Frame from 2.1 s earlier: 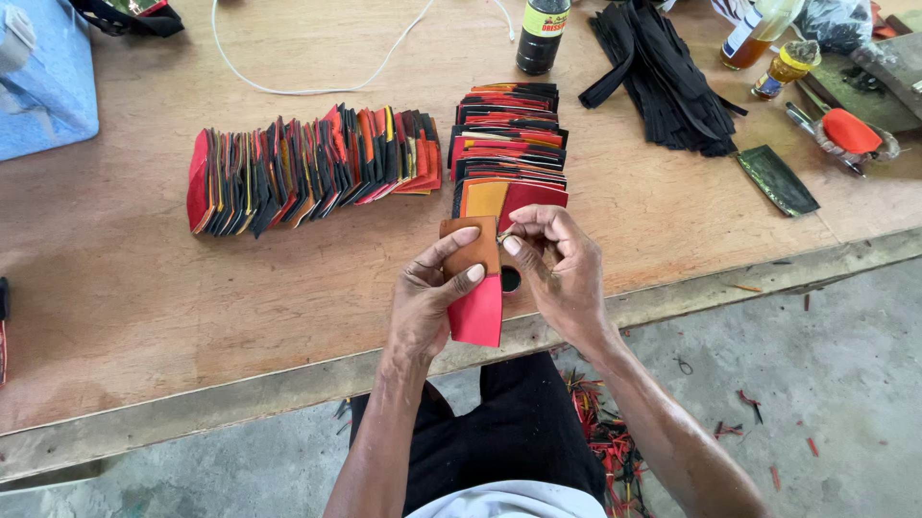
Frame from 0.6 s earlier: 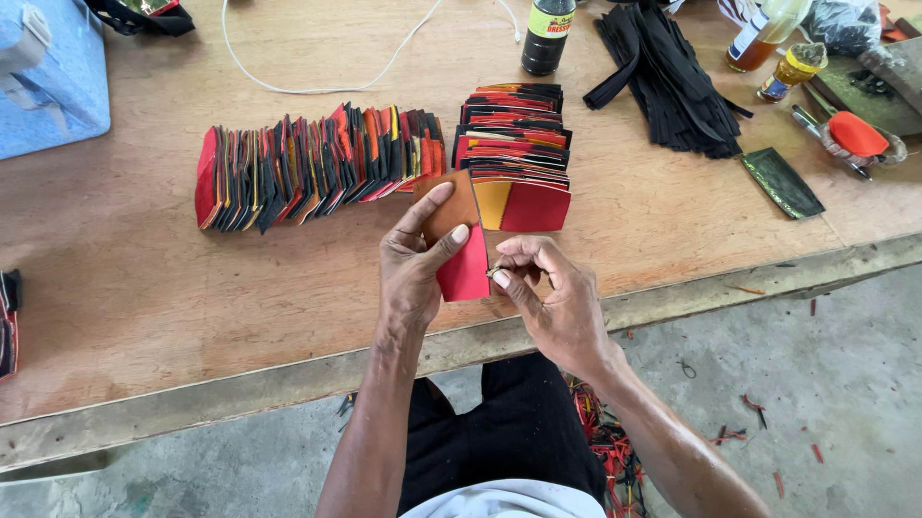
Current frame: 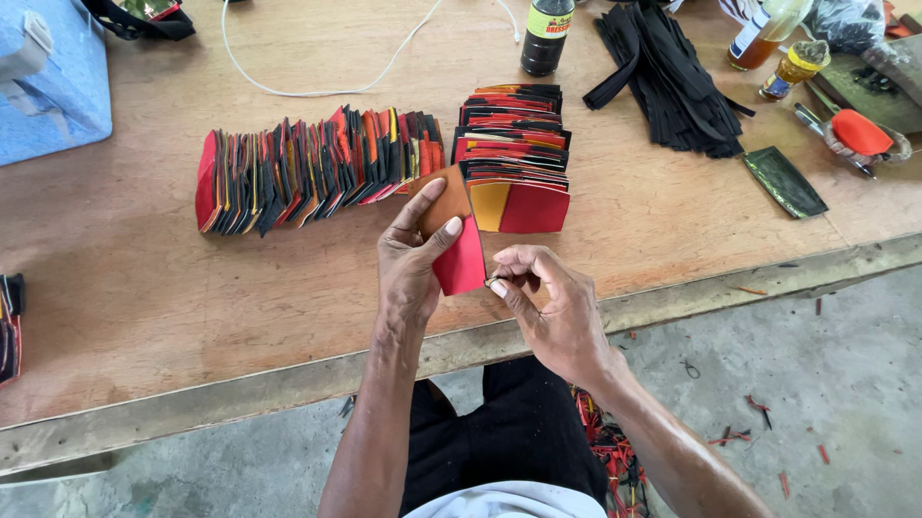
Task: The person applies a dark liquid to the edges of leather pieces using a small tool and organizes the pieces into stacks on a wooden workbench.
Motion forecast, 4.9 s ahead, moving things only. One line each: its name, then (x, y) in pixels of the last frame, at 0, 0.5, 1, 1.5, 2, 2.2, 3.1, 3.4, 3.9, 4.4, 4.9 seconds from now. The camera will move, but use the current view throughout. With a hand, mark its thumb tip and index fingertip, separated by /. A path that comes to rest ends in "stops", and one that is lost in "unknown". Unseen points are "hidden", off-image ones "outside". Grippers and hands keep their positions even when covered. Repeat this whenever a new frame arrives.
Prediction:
small dye applicator tool: (493, 279) (503, 292) (532, 268) (533, 266) (526, 268) (528, 268) (516, 238) (500, 224) (497, 223) (490, 229) (484, 246)
brown and crimson leather piece: (451, 230) (415, 224) (419, 269) (424, 253) (401, 237) stops
yellow and crimson leather piece: (517, 207) (517, 207) (517, 207) (517, 207) (517, 207) (521, 207) (447, 266) (458, 283) (461, 290) (453, 282) (440, 259)
left hand: (457, 225)/(439, 185) (419, 222)/(374, 171) (412, 274)/(430, 268) (392, 288)/(424, 269) (479, 221)/(487, 176) (473, 214)/(480, 184) (443, 247)/(427, 204) (463, 265)/(455, 230) (477, 282)/(468, 235) (471, 270)/(460, 225) (454, 246)/(434, 201)
right hand: (493, 283)/(501, 260) (507, 297)/(512, 276) (534, 273)/(541, 253) (533, 272)/(540, 249) (526, 274)/(532, 254) (527, 273)/(534, 254) (517, 247)/(535, 223) (501, 227)/(522, 197) (498, 226)/(516, 193) (491, 232)/(508, 200) (485, 249)/(498, 216)

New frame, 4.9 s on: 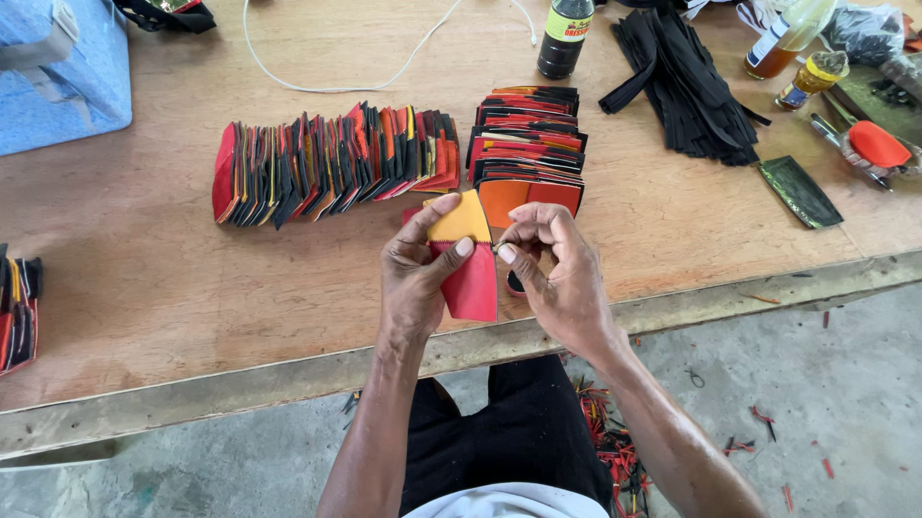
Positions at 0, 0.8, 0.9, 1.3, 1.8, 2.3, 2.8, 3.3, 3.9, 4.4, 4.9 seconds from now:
small dye applicator tool: (500, 246) (514, 273) (528, 238) (512, 227) (501, 253) (481, 305) (576, 281) (570, 282) (548, 283) (527, 284) (523, 285)
yellow and crimson leather piece: (464, 255) (452, 251) (464, 270) (474, 291) (463, 273) (441, 250) (395, 273) (409, 255) (430, 259) (432, 249) (432, 249)
left hand: (469, 245)/(452, 200) (455, 240)/(442, 194) (467, 263)/(458, 215) (481, 285)/(478, 235) (474, 262)/(465, 213) (455, 233)/(437, 184) (396, 274)/(399, 264) (393, 291)/(404, 275) (388, 301)/(437, 249) (482, 231)/(490, 185) (481, 220)/(492, 194)
right hand: (501, 249)/(515, 217) (513, 274)/(531, 244) (530, 243)/(551, 212) (515, 229)/(535, 195) (502, 254)/(519, 220) (482, 309)/(494, 275) (581, 286)/(601, 251) (574, 283)/(592, 251) (550, 286)/(560, 254) (534, 283)/(527, 250) (528, 283)/(519, 252)

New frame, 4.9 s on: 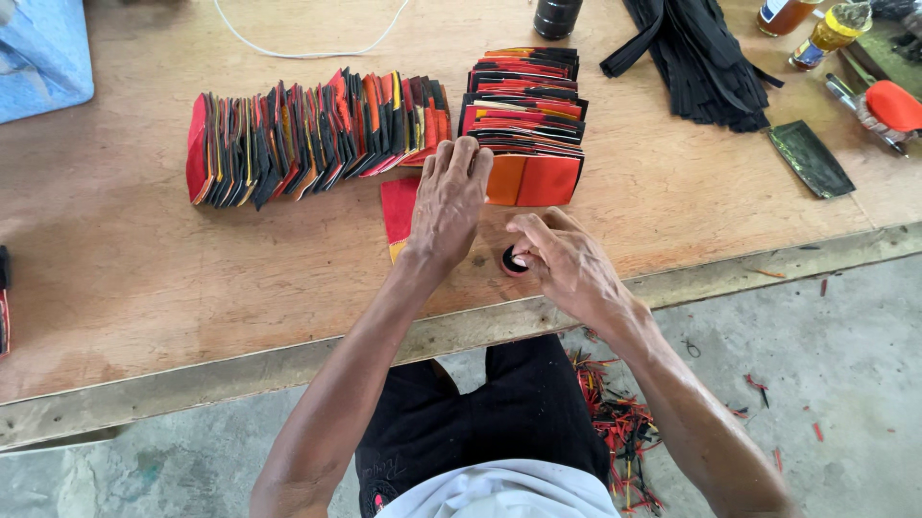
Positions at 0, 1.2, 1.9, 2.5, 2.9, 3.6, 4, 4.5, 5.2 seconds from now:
small dye applicator tool: (517, 258) (523, 258) (552, 262) (550, 259) (557, 230) (541, 220) (530, 224) (513, 249) (505, 289)
orange and red leather piece: (526, 180) (488, 382) (519, 379) (458, 314) (491, 285) (499, 293) (491, 282) (474, 244) (389, 194)
small red cap of dark dye: (514, 260) (518, 262) (552, 263) stops
left hand: (472, 189)/(484, 160) (514, 331)/(494, 263) (534, 335)/(523, 259) (444, 305)/(435, 243) (493, 284)/(486, 234) (505, 291)/(503, 238) (499, 279)/(493, 226) (485, 244)/(472, 188) (407, 198)/(360, 133)
right hand: (522, 256)/(513, 223) (527, 260)/(527, 227) (557, 266)/(559, 233) (552, 267)/(553, 232) (563, 233)/(579, 201) (543, 224)/(561, 188) (534, 229)/(550, 193) (515, 251)/(530, 214) (509, 291)/(516, 250)

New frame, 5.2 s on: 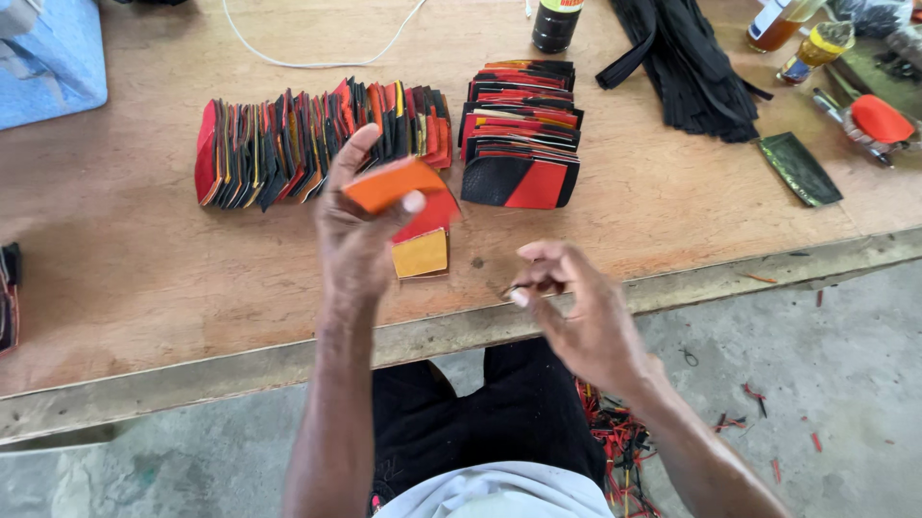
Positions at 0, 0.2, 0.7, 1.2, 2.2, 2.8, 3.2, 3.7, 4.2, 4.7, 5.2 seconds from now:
small dye applicator tool: (511, 291) (554, 274) (558, 275) (521, 268) (462, 272) (463, 272) (463, 274) (467, 282) (561, 280) (613, 225) (523, 211)
orange and red leather piece: (403, 197) (390, 223) (408, 230) (413, 235) (419, 236) (415, 233) (415, 237) (416, 244) (392, 217) stops
pebbled black and red leather piece with diagonal seam: (517, 183) (517, 183) (517, 183) (517, 183) (517, 183) (517, 183) (517, 183) (517, 183) (517, 183) (501, 148) (474, 279)
left hand: (419, 202)/(376, 140) (388, 232)/(398, 232) (401, 243)/(409, 234) (372, 243)/(419, 231) (420, 288)/(456, 238) (423, 224)/(420, 177) (425, 231)/(418, 185) (421, 243)/(415, 195) (471, 189)/(458, 172) (451, 120)/(447, 113) (467, 246)/(459, 211)
right hand: (515, 292)/(523, 254) (559, 278)/(574, 240) (559, 278)/(576, 242) (531, 267)/(537, 233) (468, 268)/(470, 240) (470, 268)/(471, 239) (471, 267)/(472, 239) (474, 275)/(476, 244) (568, 288)/(581, 244) (618, 230)/(653, 186) (529, 216)/(547, 165)

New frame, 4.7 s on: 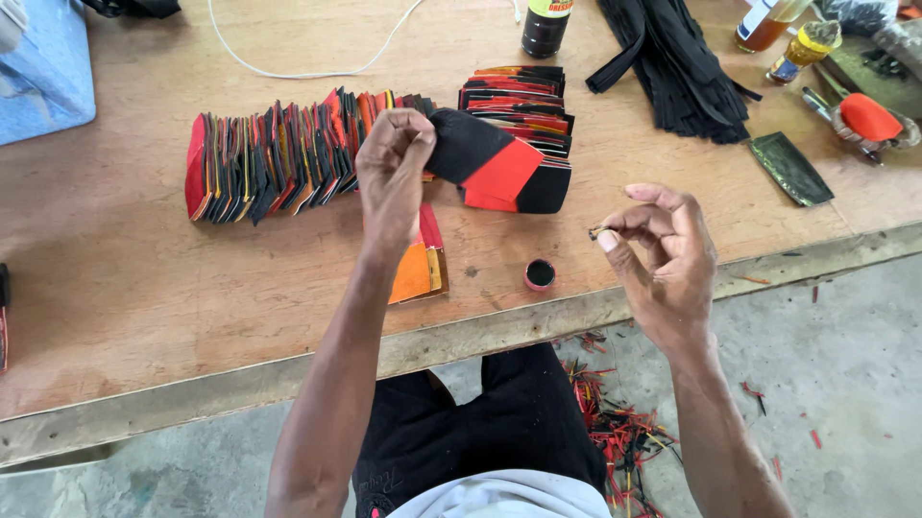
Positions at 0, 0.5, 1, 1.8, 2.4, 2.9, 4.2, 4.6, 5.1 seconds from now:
small dye applicator tool: (598, 230) (506, 219) (465, 224) (464, 240) (464, 270) (461, 300) (558, 267) (555, 268) (553, 274)
pebbled black and red leather piece with diagonal seam: (483, 155) (459, 289) (436, 298) (437, 288) (419, 270) (402, 262) (377, 260) (385, 250) (385, 250)
left hand: (432, 127)/(428, 121) (451, 256)/(442, 221) (439, 273)/(439, 234) (442, 266)/(437, 223) (445, 273)/(420, 198) (430, 261)/(399, 186) (356, 290)/(381, 257) (365, 267)/(401, 240) (462, 200)/(482, 150)
right hand: (603, 236)/(636, 191) (512, 225)/(528, 173) (470, 227)/(482, 179) (469, 243)/(481, 194) (467, 272)/(475, 223) (467, 301)/(472, 253) (563, 271)/(582, 225) (559, 273)/(551, 234) (557, 278)/(546, 240)

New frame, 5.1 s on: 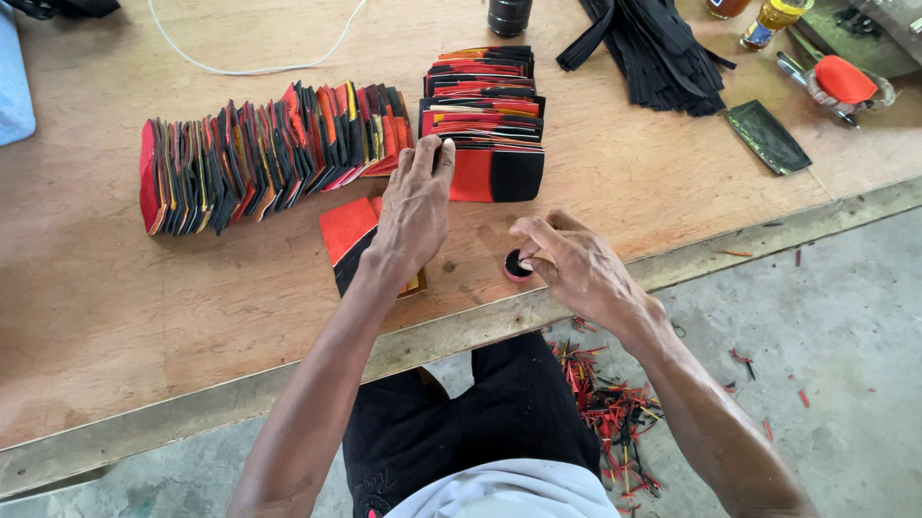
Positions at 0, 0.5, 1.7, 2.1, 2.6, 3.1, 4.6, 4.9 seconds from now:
small dye applicator tool: (524, 260) (518, 259) (481, 186) (472, 192) (467, 204) (460, 236) (516, 259) (527, 248)
red and black leather piece with straight seam: (493, 176) (490, 179) (446, 260) (446, 267) (440, 258) (423, 228) (332, 256) (339, 253)
left hand: (428, 191)/(444, 138) (441, 185)/(443, 163) (443, 248)/(435, 204) (450, 257)/(443, 211) (445, 251)/(437, 201) (437, 238)/(413, 166) (316, 292)/(328, 265) (312, 300)/(345, 267)
right hand: (529, 264)/(515, 226) (525, 262)/(513, 225) (485, 190)/(511, 143) (479, 193)/(502, 149) (473, 205)/(492, 164) (463, 239)/(479, 198) (522, 263)/(536, 220) (531, 251)/(546, 214)

